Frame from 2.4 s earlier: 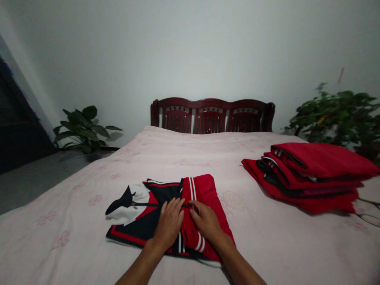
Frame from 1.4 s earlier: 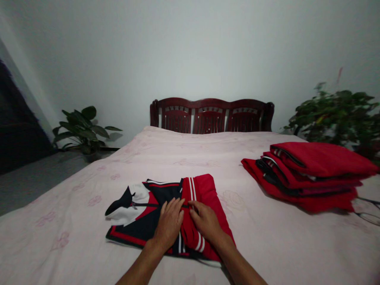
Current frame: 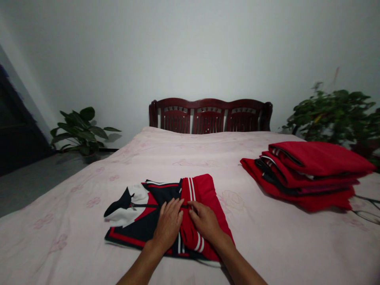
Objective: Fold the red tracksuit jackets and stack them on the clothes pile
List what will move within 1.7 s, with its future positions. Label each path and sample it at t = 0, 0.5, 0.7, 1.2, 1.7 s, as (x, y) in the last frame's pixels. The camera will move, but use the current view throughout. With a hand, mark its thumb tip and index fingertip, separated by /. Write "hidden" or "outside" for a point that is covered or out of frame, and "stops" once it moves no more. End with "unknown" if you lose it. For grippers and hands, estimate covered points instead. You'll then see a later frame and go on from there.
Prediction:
left hand: (180, 212)/(184, 201) (174, 189)/(177, 182) (182, 182)/(179, 179) (176, 186)/(179, 183) (182, 188)/(179, 190)
right hand: (191, 210)/(186, 203) (181, 265)/(180, 218) (184, 250)/(180, 221) (195, 220)/(188, 207) (191, 233)/(182, 217)

